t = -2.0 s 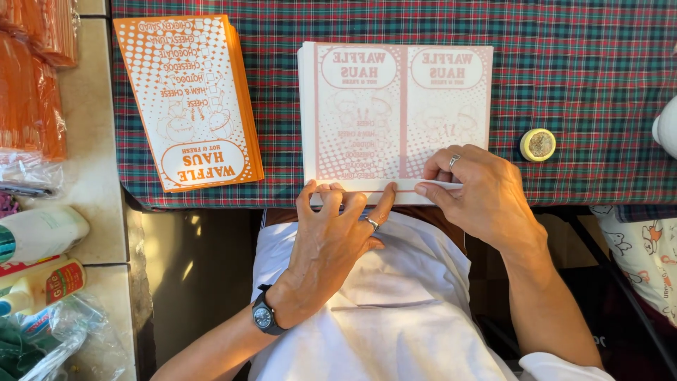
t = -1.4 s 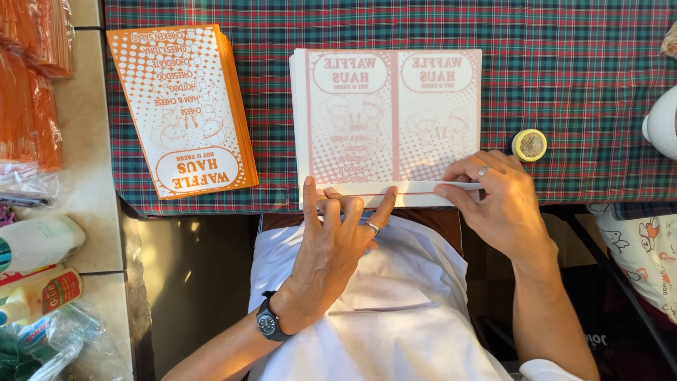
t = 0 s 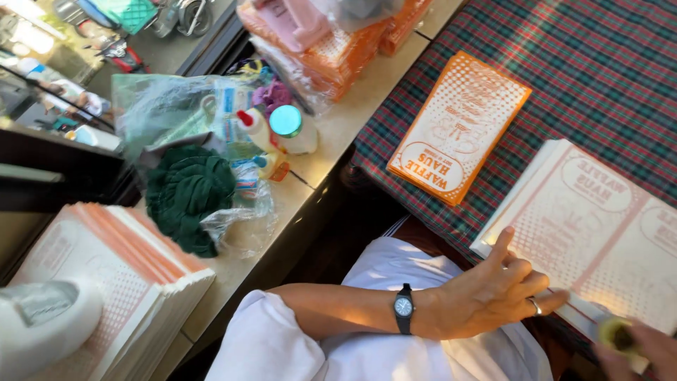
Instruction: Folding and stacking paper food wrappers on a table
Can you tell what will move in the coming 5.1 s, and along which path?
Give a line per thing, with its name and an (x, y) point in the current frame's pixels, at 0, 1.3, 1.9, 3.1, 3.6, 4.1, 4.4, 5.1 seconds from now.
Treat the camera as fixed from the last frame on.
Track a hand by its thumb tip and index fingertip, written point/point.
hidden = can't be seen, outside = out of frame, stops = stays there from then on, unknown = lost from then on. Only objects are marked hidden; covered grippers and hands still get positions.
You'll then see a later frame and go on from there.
small round yellow lid: hidden (645, 362) (558, 298) hidden (533, 303) hidden hidden hidden
orange and white Waffle Haus paper wrapper: (598, 254) (614, 254) (609, 254) (611, 260) (604, 258) (602, 264) (594, 260) (603, 261)
left hand: (527, 289)/(563, 291) (514, 312)/(580, 307) (504, 302)/(530, 277) (492, 255)/(499, 237) (521, 291)/(528, 268) (523, 311)/(537, 302) (499, 254)/(500, 233) (501, 262)/(508, 255)

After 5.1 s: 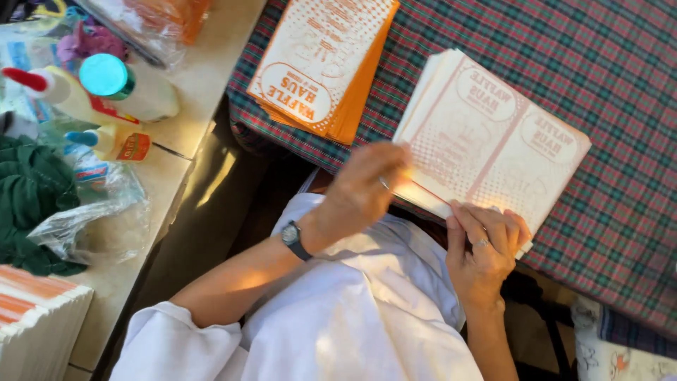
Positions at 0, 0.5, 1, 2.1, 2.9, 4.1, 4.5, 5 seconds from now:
orange and white Waffle Haus paper wrapper: (493, 157) (500, 151) (508, 153) (496, 126) (504, 135) stops
left hand: (405, 180)/(411, 171) (403, 154)/(413, 153) (410, 170)/(395, 180) (469, 204)/(462, 209) (497, 228)/(483, 210) (505, 215)/(487, 212) (500, 216)/(487, 212) (496, 221)/(495, 208)
right hand: (453, 215)/(454, 209) (456, 217)/(462, 207) (458, 208)/(466, 202) (519, 227)/(522, 223) (520, 227)/(521, 229) (519, 230)/(524, 233) (514, 232)/(521, 233) (526, 249)/(516, 241)

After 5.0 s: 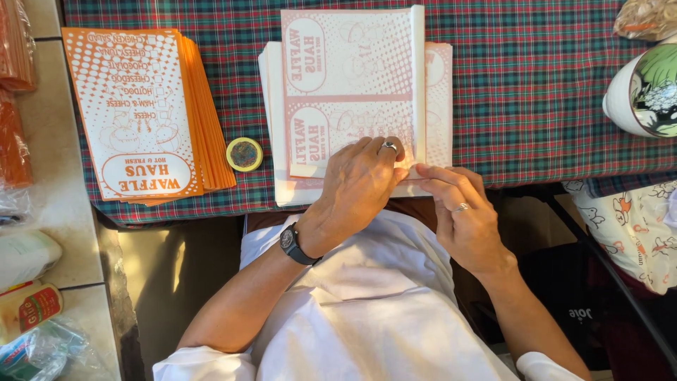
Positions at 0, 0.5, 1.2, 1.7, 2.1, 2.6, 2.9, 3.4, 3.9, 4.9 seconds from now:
left hand: (403, 172)/(394, 162) (359, 185)/(347, 168) (315, 171)/(296, 179) (311, 171)/(297, 178) (308, 193)/(315, 175) (324, 199)/(322, 183) (256, 161)/(244, 137) (331, 197)/(336, 174) (296, 183)/(293, 163) (331, 184)/(331, 172)
right hand: (431, 191)/(419, 188) (400, 209)/(395, 181) (385, 208)/(379, 180) (395, 201)/(381, 179) (393, 203)/(383, 178) (383, 198)/(364, 183) (380, 198)/(363, 186) (389, 198)/(365, 185) (407, 195)/(369, 183) (441, 214)/(413, 173)

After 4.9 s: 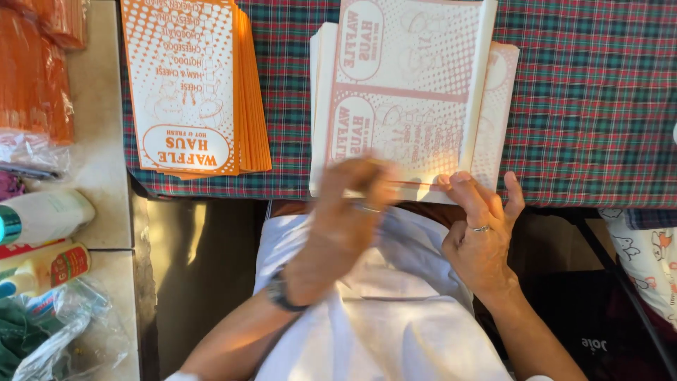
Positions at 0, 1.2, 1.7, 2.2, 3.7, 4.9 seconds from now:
small round yellow lid: hidden (471, 176) (476, 173) (456, 155) (576, 46) (576, 46)
orange and white Waffle Haus paper wrapper: (405, 94) (413, 85) (412, 84) (389, 106) (398, 200) (378, 213)
left hand: (372, 180)/(375, 168) (404, 195)/(398, 165) (404, 196)/(397, 168) (422, 213)/(429, 199) (427, 165)/(436, 136) (382, 170)/(382, 165)
right hand: (478, 225)/(457, 179) (449, 184)/(460, 194) (455, 184)/(468, 187) (428, 153)/(452, 148) (441, 187)/(434, 177) (442, 214)/(443, 217)

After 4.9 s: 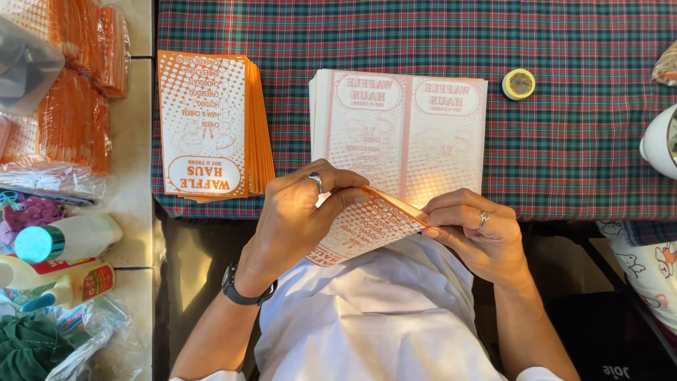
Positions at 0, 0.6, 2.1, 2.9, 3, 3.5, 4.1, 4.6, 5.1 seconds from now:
small round yellow lid: (518, 84) (518, 84) (518, 84) (517, 91) (490, 122) (495, 180) (435, 184) (424, 88) (394, 191)
orange and white Waffle Haus paper wrapper: (365, 225) (371, 225) (397, 139) (399, 137) (399, 136) (399, 139) (396, 136) (393, 147) (391, 144)
left hand: (364, 188)/(364, 184) (365, 189)/(371, 197) (379, 204)/(374, 207) (373, 196)/(384, 174) (373, 195)/(383, 173) (374, 197)/(384, 174) (367, 195)/(401, 191) (378, 202)/(384, 171) (371, 200)/(377, 152)
right hand: (422, 225)/(422, 228) (415, 232)/(422, 206) (426, 200)/(420, 203) (500, 98)/(511, 93) (478, 132)/(486, 117) (472, 184)/(481, 173) (421, 188)/(429, 171) (405, 96)/(416, 81) (377, 196)/(386, 180)

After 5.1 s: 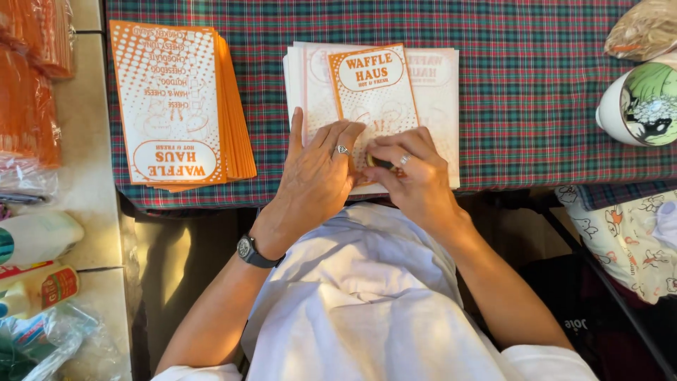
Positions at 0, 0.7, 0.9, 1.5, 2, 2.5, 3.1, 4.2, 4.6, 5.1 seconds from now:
small round yellow lid: (381, 162) (463, 147) (415, 139) (427, 174) (516, 140) (521, 136) (521, 136) hidden hidden hidden
orange and white Waffle Haus paper wrapper: (376, 114) (374, 108) (368, 112) (379, 112) (393, 108) (405, 168) (369, 176) (111, 133) (347, 150) (341, 141)
left hand: (357, 174)/(362, 122) (357, 170)/(359, 140) (343, 167)/(368, 146) (362, 176)/(365, 146) (393, 178)/(378, 155) (317, 150)/(316, 134) (293, 137)/(299, 147) (43, 154)/(41, 185) (267, 143)/(268, 148) (219, 137)/(219, 161)
right hand: (364, 168)/(373, 151) (437, 152)/(448, 139) (398, 138)/(406, 124) (414, 172)/(421, 159) (508, 135)/(517, 124) (486, 110)/(493, 48) (451, 115)/(430, 116) (447, 116)/(444, 119) (421, 135)/(441, 102) (451, 118)/(470, 106)

